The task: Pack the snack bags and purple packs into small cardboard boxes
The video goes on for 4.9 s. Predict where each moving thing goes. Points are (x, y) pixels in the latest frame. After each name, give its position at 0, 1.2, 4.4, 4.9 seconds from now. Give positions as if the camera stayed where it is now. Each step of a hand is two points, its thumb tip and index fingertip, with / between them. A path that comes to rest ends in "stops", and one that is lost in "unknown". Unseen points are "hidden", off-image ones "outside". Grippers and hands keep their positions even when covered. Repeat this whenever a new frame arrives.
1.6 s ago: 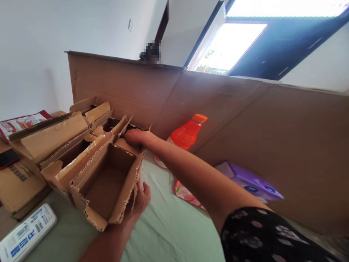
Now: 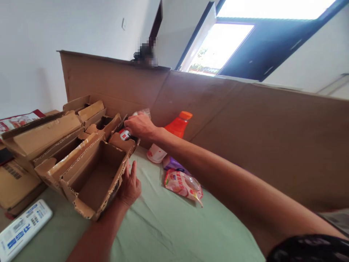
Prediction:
long beige snack bag with red and white end: (134, 127) (247, 232) (262, 228) (262, 228)
left hand: (133, 178)/(135, 162) outside (105, 122)/(102, 119) (113, 126)/(111, 123)
right hand: (126, 127)/(127, 130) (203, 185)/(197, 185) (169, 216)/(163, 208) (168, 216)/(161, 211)

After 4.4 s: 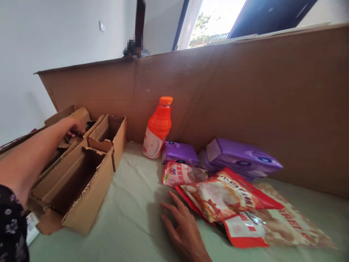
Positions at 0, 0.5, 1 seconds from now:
left hand: (90, 128)/(88, 127) (99, 131)/(97, 128) unknown

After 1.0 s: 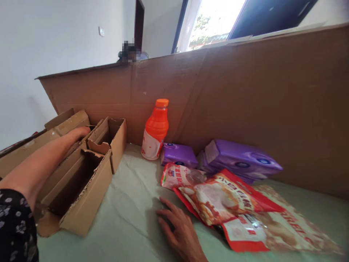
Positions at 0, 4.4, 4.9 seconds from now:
small red-edged snack bag: hidden (24, 143) (49, 172)

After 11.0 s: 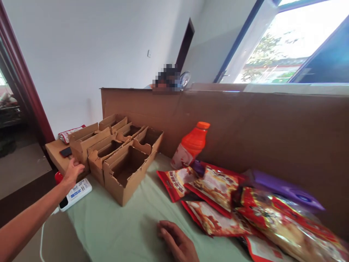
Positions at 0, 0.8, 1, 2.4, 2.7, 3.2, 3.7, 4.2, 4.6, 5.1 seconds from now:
large red and clear rice cracker bag: (289, 227) (289, 227) (289, 227) (289, 227) (289, 227) (296, 220) (304, 230) outside hidden outside
small brown cardboard box: (127, 171) (127, 171) (127, 171) outside outside outside (233, 258) outside outside outside
left hand: (81, 158)/(80, 157) (124, 183)/(121, 171) (126, 186)/(124, 188) outside (189, 260)/(184, 254) unknown
right hand: (161, 227)/(158, 225) (161, 224)/(157, 226) (190, 248)/(180, 247) outside outside (343, 219)/(336, 223) outside unknown

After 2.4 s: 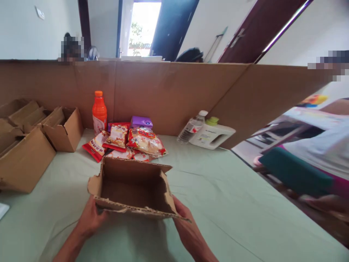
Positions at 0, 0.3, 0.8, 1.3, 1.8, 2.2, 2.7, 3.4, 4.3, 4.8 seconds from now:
large red and clear rice cracker bag: (146, 142) (146, 142) (146, 141) (146, 144) (190, 175) (220, 114) (145, 182) (141, 186) (150, 178) (150, 178)
small brown cardboard box: (134, 189) (130, 186) (128, 183) (125, 180) (135, 184) (140, 194) (144, 200) (146, 192) (150, 187) (150, 189)
left hand: (110, 209)/(109, 203) (106, 202)/(106, 200) unknown
right hand: (162, 199)/(152, 191) (161, 182)/(154, 180) (153, 132)/(154, 135) (159, 151)/(157, 135) (191, 170)/(198, 174) (203, 150)/(206, 158) (164, 188)/(172, 193) (159, 187)/(150, 186) (202, 231)/(183, 190) (182, 204)/(173, 185)

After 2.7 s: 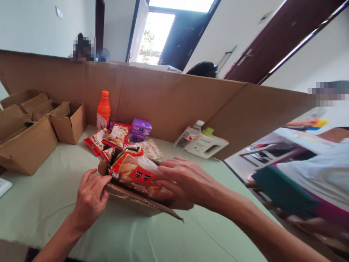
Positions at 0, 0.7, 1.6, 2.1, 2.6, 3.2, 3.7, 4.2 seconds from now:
small brown cardboard box: (136, 188) (139, 183) (143, 179) (143, 181) (145, 178) (146, 177) (144, 177) (136, 171)
left hand: (102, 183)/(113, 179) (103, 178)/(105, 166) (114, 172)/(110, 158) (114, 168)/(115, 157) (113, 174)/(113, 155) (119, 164)/(121, 153) (120, 168)/(128, 163) (117, 166)/(126, 160)
right hand: (154, 180)/(161, 185) (151, 179)/(143, 178) (182, 217)/(172, 185) (169, 197)/(163, 180) (180, 203)/(171, 206) (170, 191)/(173, 175) (162, 194)/(160, 178) (148, 195)/(139, 159)

